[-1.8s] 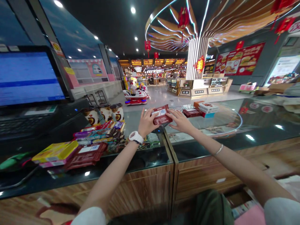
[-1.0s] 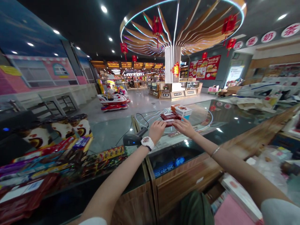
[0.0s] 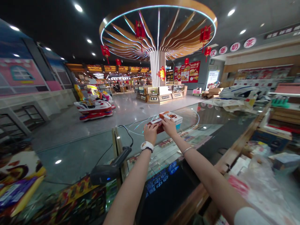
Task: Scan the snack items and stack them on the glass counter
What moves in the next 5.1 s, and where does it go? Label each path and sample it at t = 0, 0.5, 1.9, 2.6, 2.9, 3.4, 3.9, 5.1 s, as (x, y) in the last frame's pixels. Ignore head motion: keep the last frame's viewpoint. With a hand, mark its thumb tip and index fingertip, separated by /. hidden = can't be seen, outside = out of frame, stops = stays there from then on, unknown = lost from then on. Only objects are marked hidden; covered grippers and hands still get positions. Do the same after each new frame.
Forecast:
dark red snack packet: (157, 122) (159, 124) (157, 127) (159, 133) stops
left hand: (156, 128)/(160, 126) (158, 130)/(161, 127) (157, 136)/(159, 128) (128, 170)/(128, 152) (77, 210)/(79, 183) outside unknown
right hand: (163, 123)/(162, 124) (168, 127)/(164, 125) (164, 131)/(161, 121) (132, 164)/(123, 147) (95, 196)/(82, 173) outside unknown

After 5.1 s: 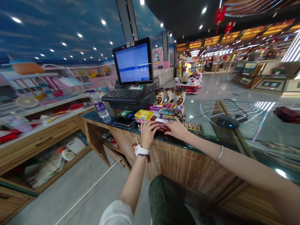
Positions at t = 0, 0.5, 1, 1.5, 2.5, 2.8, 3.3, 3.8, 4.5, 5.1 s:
dark red snack packet: (160, 124) (165, 121) (181, 109) (209, 102) (212, 105) (212, 105) (207, 102) (207, 102) (207, 101) (207, 105)
black handheld barcode scanner: (229, 122) (229, 122) (229, 122) (229, 122) (229, 122) (229, 122) (229, 122) (228, 117) (241, 108) (253, 101)
left hand: (158, 127)/(159, 126) (160, 125)/(161, 122) (177, 114)/(181, 113) (203, 106)/(207, 107) (206, 113)/(211, 101) (204, 112)/(209, 104) (201, 110)/(204, 103) (202, 110)/(204, 103) (202, 110)/(203, 102) (202, 112)/(205, 105)
right hand: (165, 132)/(164, 127) (171, 123)/(167, 123) (188, 122)/(186, 112) (211, 114)/(213, 102) (217, 113)/(213, 106) (214, 114)/(212, 106) (247, 113)/(236, 102) (233, 122)/(221, 114) (240, 116)/(235, 109) (245, 108)/(246, 103)

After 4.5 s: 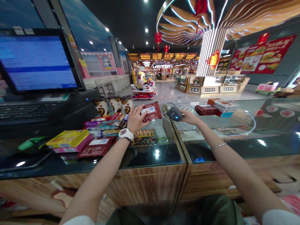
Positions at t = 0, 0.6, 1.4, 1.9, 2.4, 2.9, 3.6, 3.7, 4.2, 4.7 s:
dark red snack packet: (151, 112) (152, 115) (152, 118) (150, 118) (151, 117) (150, 115) (150, 114) (150, 114) (158, 116) (166, 112)
black handheld barcode scanner: (176, 114) (181, 108) (171, 114) (170, 115) (170, 115) (172, 117) (171, 122) (171, 121) (167, 120) (167, 120)
left hand: (149, 120)/(148, 113) (150, 122)/(150, 115) (150, 126)/(151, 119) (149, 125)/(149, 119) (149, 124)/(150, 118) (148, 122)/(148, 115) (148, 121)/(148, 115) (148, 121)/(148, 115) (156, 124)/(155, 116) (167, 120)/(165, 112)
right hand: (178, 120)/(174, 114) (179, 114)/(179, 109) (174, 120)/(174, 115) (173, 120)/(174, 116) (173, 121)/(174, 115) (176, 124)/(173, 117) (180, 126)/(172, 120) (179, 123)/(171, 117) (166, 127)/(160, 113) (172, 120)/(166, 117)

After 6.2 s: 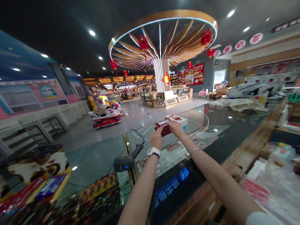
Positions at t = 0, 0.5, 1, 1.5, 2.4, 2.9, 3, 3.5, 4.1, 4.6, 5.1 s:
dark red snack packet: (163, 124) (163, 126) (164, 125) (167, 129) stops
left hand: (159, 134)/(163, 127) (161, 135)/(163, 128) (162, 137)/(164, 130) (162, 137)/(164, 129) (159, 146)/(160, 134) (135, 177)/(138, 157) (130, 188)/(132, 165) outside outside outside outside
right hand: (170, 126)/(166, 126) (170, 127)/(166, 126) (175, 129)/(167, 125) (174, 132)/(167, 126) (165, 138)/(160, 128) (152, 166)/(145, 150) (147, 174)/(139, 157) outside outside outside outside

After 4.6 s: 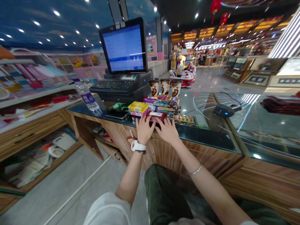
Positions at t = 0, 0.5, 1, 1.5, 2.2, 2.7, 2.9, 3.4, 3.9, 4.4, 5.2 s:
dark red snack packet: (156, 117) (158, 117) (171, 105) (196, 95) (206, 97) (210, 98) (208, 98) (203, 96) stops
black handheld barcode scanner: (225, 111) (225, 111) (225, 111) (225, 111) (225, 111) (225, 111) (225, 111) (225, 111) (223, 108) (227, 105) (255, 83)
left hand: (154, 122)/(151, 116) (154, 122)/(153, 117) (170, 112)/(165, 99) (195, 105)/(192, 87) (201, 103)/(208, 88) (201, 104)/(209, 94) (200, 105)/(209, 96) (196, 104)/(202, 95) (197, 104)/(200, 97) stops
right hand: (156, 127)/(157, 119) (160, 126)/(159, 117) (177, 113)/(172, 108) (205, 105)/(199, 98) (207, 104)/(211, 85) (211, 104)/(208, 88) (210, 104)/(208, 89) (234, 102)/(228, 92) (228, 111)/(218, 104) (232, 110)/(224, 103) (247, 95)/(247, 88)

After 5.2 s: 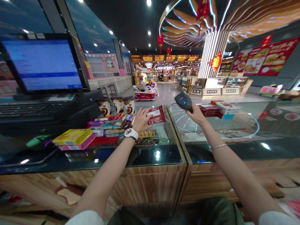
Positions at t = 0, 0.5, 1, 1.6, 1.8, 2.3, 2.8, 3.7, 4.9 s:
dark red snack packet: (155, 116) (154, 116) (153, 117) (153, 116) (154, 116) (153, 115) (153, 114) (165, 115) (208, 102)
black handheld barcode scanner: (185, 103) (174, 114) (173, 115) (173, 115) (173, 112) (171, 123) stops
left hand: (151, 124)/(153, 117) (150, 124)/(152, 117) (148, 125)/(151, 119) (149, 124)/(152, 118) (149, 125)/(152, 118) (149, 124)/(152, 117) (150, 122)/(152, 115) (163, 125)/(163, 117) (206, 108)/(210, 107)
right hand: (185, 110)/(184, 105) (178, 120)/(177, 117) (178, 121)/(175, 115) (176, 121)/(174, 112) (177, 120)/(173, 111) (178, 127)/(170, 122) (178, 122)/(168, 114) (171, 122)/(163, 120) (215, 107)/(211, 106)

